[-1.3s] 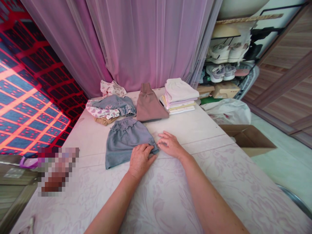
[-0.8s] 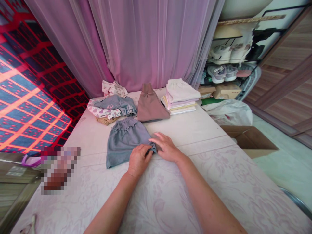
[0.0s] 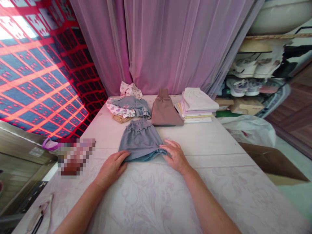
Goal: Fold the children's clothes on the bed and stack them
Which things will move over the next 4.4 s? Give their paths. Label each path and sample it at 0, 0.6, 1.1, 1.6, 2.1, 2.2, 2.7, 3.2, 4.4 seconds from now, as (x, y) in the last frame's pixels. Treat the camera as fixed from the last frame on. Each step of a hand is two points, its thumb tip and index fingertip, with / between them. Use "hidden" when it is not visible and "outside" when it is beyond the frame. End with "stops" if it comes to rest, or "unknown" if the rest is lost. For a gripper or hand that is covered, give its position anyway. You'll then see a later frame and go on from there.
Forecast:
gray-blue children's pants: (141, 141) (141, 141) (140, 141) (141, 149) (143, 153) (145, 147) (145, 144) (143, 146) (148, 150)
left hand: (124, 163)/(129, 155) (121, 164)/(124, 158) (123, 161)/(123, 159) (111, 163)/(118, 159) (118, 147)/(118, 153) (121, 137)/(120, 144) (127, 129)/(128, 135) (122, 142)/(119, 135) (141, 154)/(138, 141)
right hand: (163, 153)/(159, 148) (166, 150)/(162, 146) (163, 150)/(158, 144) (169, 156)/(165, 154) (170, 148)/(166, 146) (168, 139)/(165, 138) (165, 134)/(165, 132) (165, 139)/(167, 131) (157, 149)/(157, 140)

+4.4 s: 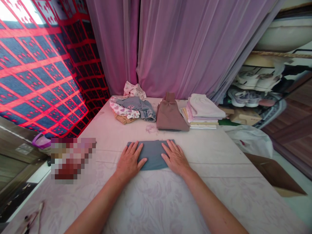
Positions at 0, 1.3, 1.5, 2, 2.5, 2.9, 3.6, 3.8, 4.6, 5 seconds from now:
gray-blue children's pants: (153, 155) (148, 154) (149, 155) (148, 156) (148, 157) (161, 133) (167, 115) (168, 115) stops
left hand: (146, 158)/(143, 144) (125, 147)/(127, 146) (120, 145)/(123, 143) (118, 144)/(121, 143) (119, 145)/(122, 142) (120, 145)/(121, 143) (120, 145)/(121, 145) stops
right hand: (163, 154)/(162, 144) (171, 148)/(171, 142) (167, 146)/(167, 138) (147, 149)/(145, 140) (151, 150)/(149, 145) (166, 128)/(164, 125) (165, 117)/(165, 115) (177, 122)/(174, 116) (183, 125)/(179, 123) (158, 117)/(163, 111)

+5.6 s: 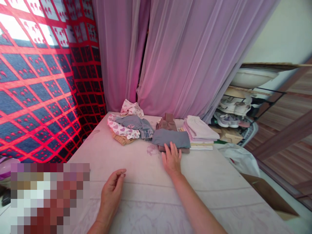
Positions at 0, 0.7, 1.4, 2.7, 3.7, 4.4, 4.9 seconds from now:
light blue denim shorts: (136, 124) (136, 124) (136, 124) (136, 124) (135, 125) (143, 157) (142, 152)
left hand: (124, 174)/(125, 172) (124, 174)/(125, 171) (124, 174)/(125, 171) (124, 175)/(126, 171) (122, 174)/(125, 171) (120, 172)/(120, 165) (119, 172)/(119, 165)
right hand: (164, 152)/(165, 143) (188, 149)/(188, 144) (183, 151)/(182, 146) (159, 157)/(155, 151) (144, 119)/(144, 119) (143, 179)/(140, 170) (152, 144)/(149, 139)

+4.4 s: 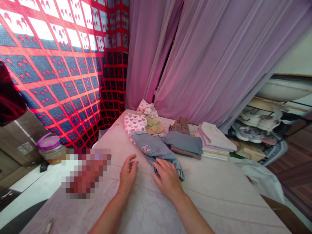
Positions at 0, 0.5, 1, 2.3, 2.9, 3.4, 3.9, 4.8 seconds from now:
light blue denim shorts: (157, 152) (160, 147) (183, 158) (181, 168) (184, 162) (189, 172) (180, 183) (173, 186)
left hand: (137, 161)/(136, 156) (136, 161)/(135, 155) (137, 161)/(136, 156) (163, 163)/(160, 156) (165, 149)/(167, 139) (152, 186)/(156, 179) (157, 176)/(151, 170) (157, 171)/(151, 168)
right hand: (156, 171)/(153, 163) (169, 140)/(167, 136) (216, 175)/(217, 174) (207, 165)/(208, 161) (217, 154)/(217, 146) (223, 179)/(215, 160) (207, 187)/(203, 175) (203, 189)/(197, 177)

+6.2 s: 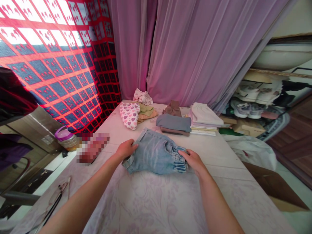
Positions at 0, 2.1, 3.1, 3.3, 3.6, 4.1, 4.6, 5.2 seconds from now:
light blue denim shorts: (156, 153) (164, 147) (163, 156) (165, 159) (163, 159) (163, 154) (164, 138) (166, 157)
left hand: (137, 145)/(135, 147) (144, 148)/(140, 146) (139, 155)/(136, 142) (144, 162)/(145, 156) (141, 161)/(140, 164) (137, 163)/(142, 163) (147, 137)/(143, 136) (148, 146)/(144, 141)
right hand: (179, 150)/(179, 153) (188, 155)/(188, 154) (192, 177)/(187, 166) (196, 175)/(190, 170) (197, 183)/(187, 167) (189, 160)/(183, 159) (184, 138)/(187, 140) (193, 150)/(191, 147)

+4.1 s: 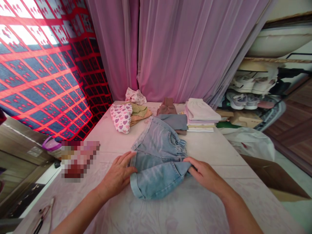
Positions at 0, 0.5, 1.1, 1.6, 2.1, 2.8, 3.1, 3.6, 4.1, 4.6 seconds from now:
light blue denim shorts: (158, 159) (160, 140) (162, 161) (163, 160) (166, 158) stops
left hand: (131, 173)/(137, 172) (141, 142)/(137, 141) (142, 152)/(138, 146) (145, 137)/(144, 137) (149, 139)/(147, 137) (140, 168)/(146, 157) (139, 171)/(144, 152) (151, 175)/(153, 171) (146, 161)/(147, 165) (144, 165)/(144, 163)
right hand: (187, 165)/(180, 164) (180, 138)/(184, 139) (191, 150)/(189, 147) (194, 153)/(194, 152) (198, 155)/(200, 150) (156, 166)/(154, 167) (161, 159)/(160, 162) (161, 160)/(160, 161) (157, 167)/(155, 165) (150, 170)/(150, 170)

